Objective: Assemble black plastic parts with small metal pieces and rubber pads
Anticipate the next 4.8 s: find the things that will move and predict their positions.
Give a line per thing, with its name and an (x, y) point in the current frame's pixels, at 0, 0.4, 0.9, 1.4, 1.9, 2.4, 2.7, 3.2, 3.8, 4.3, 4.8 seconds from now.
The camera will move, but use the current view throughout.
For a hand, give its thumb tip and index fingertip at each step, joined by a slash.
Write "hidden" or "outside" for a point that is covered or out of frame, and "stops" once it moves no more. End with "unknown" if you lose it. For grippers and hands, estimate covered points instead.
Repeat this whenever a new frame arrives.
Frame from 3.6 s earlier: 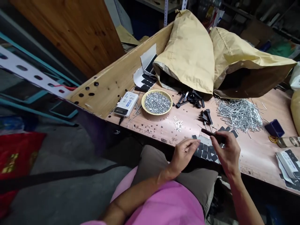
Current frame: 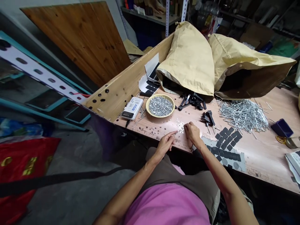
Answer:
black plastic part with metal rod: (174, 136) (176, 134) (187, 135) (191, 135) (196, 146) (197, 148) (198, 145) (200, 147) (200, 146) (197, 147) (197, 147)
left hand: (176, 135)/(177, 131) (178, 135)/(180, 131) (188, 136)/(191, 132) (191, 138)/(193, 134) (193, 148)/(197, 147) (196, 150)/(198, 149) (199, 147)/(200, 145) (198, 150)/(201, 149) (197, 148)/(200, 147) (197, 148)/(199, 152) (199, 148)/(200, 152)
right hand: (185, 126)/(183, 127) (187, 126)/(185, 127) (191, 131)/(189, 132) (193, 135)/(191, 135) (197, 147)/(196, 147) (200, 149)/(196, 148) (201, 146)/(196, 143) (202, 147)/(200, 147) (202, 147)/(199, 147) (200, 148)/(196, 148) (200, 148)/(197, 148)

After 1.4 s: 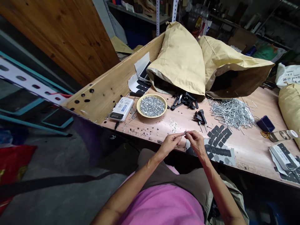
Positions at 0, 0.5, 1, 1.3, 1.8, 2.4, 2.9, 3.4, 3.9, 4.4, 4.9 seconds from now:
black plastic part with metal rod: (183, 134) (188, 145) (189, 146) (191, 143) (192, 145) (192, 144) (190, 146) (190, 145) (193, 147) (193, 145) (195, 145)
left hand: (183, 137)/(185, 133) (186, 146)/(190, 145) (189, 149)/(191, 147) (191, 145)/(193, 143) (190, 148)/(193, 147) (189, 146)/(192, 145) (190, 146)/(191, 150) (191, 146)/(192, 150) (193, 147)/(194, 152) (191, 147)/(193, 147) (195, 147)/(196, 149)
right hand: (185, 133)/(183, 134) (189, 145)/(189, 145) (192, 147)/(189, 147) (194, 144)/(189, 141) (194, 145)/(192, 145) (194, 145)/(191, 145) (192, 146)/(189, 146) (193, 146)/(189, 146) (195, 147)/(191, 146) (194, 145)/(192, 147) (198, 147)/(193, 146)

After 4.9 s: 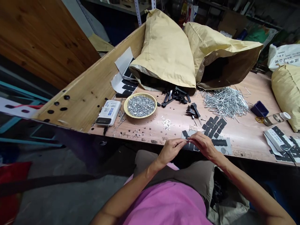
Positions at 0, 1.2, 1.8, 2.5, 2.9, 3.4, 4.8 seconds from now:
black plastic part with metal rod: (188, 140) (191, 141) (192, 141) (195, 141) (197, 141) (214, 136) (228, 130)
left hand: (188, 142)/(189, 144) (189, 144)/(191, 144) (191, 143)/(192, 145) (193, 142)/(194, 143) (202, 129)/(202, 129) (213, 125)/(211, 126) (189, 135)/(185, 128)
right hand: (190, 142)/(186, 141) (192, 143)/(190, 143) (195, 144)/(191, 143) (197, 139)/(195, 144) (202, 136)/(197, 137) (212, 130)/(207, 131) (220, 127)/(217, 130)

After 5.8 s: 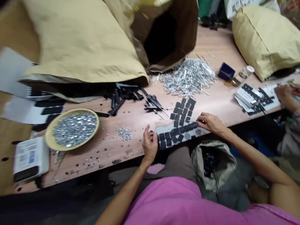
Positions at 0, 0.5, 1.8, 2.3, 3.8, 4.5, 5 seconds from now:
black plastic part with metal rod: (151, 139) (152, 136) (108, 147) (116, 136) (129, 139) (138, 131) (146, 129)
left hand: (154, 134)/(148, 126) (155, 132)/(151, 124) (111, 141)/(118, 137) (111, 137)/(126, 128) (126, 143)/(141, 142) (135, 133)/(149, 128) (143, 132)/(154, 128)
right hand: (197, 123)/(197, 125) (187, 123)/(186, 123) (128, 125)/(129, 126) (117, 128)/(122, 125) (129, 138)/(129, 138) (137, 125)/(140, 128) (146, 126)/(145, 129)

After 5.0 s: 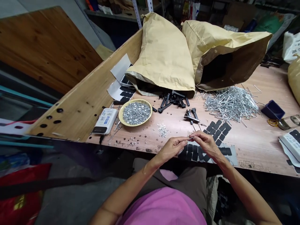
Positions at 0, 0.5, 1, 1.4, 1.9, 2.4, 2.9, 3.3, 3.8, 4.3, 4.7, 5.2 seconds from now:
black plastic part with metal rod: (190, 139) (190, 139) (193, 139) (192, 139) (223, 136) (236, 133) (236, 136) (224, 141) (238, 194) hidden hidden hidden
black plastic part with metal rod: (191, 119) (191, 119) (191, 119) (191, 119) (191, 120) (192, 120) (201, 125) (197, 130) (171, 134) (152, 140) (156, 139) (162, 137)
left hand: (190, 141)/(193, 140) (190, 141)/(194, 140) (188, 142)/(192, 141) (196, 132)/(197, 131) (207, 127)/(209, 125) (203, 123)/(203, 125) (208, 124)/(210, 123) (205, 127)/(207, 126) (176, 132)/(177, 130) (155, 136)/(157, 129) (157, 136)/(159, 132) (162, 139)/(165, 134)
right hand: (193, 137)/(188, 138) (194, 138)/(188, 138) (194, 137)/(194, 146) (202, 136)/(196, 138) (218, 131)/(214, 133) (224, 129)/(223, 132) (222, 132)/(219, 136) (216, 137)/(215, 140) (237, 185)/(236, 182) (171, 132)/(168, 132) (168, 130)/(168, 131) (165, 130)/(168, 129)

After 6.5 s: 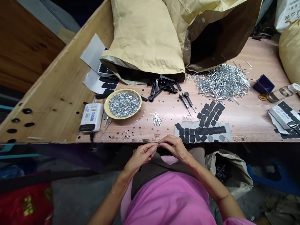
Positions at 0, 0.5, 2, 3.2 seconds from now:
black plastic part with metal rod: (158, 145) (167, 152) (187, 139) (189, 134)
left hand: (159, 146)/(161, 147) (166, 152)/(167, 158) (185, 141)/(188, 142) (189, 135)/(192, 138)
right hand: (159, 144)/(157, 145) (169, 152)/(166, 152) (189, 138)/(189, 141) (189, 130)/(192, 135)

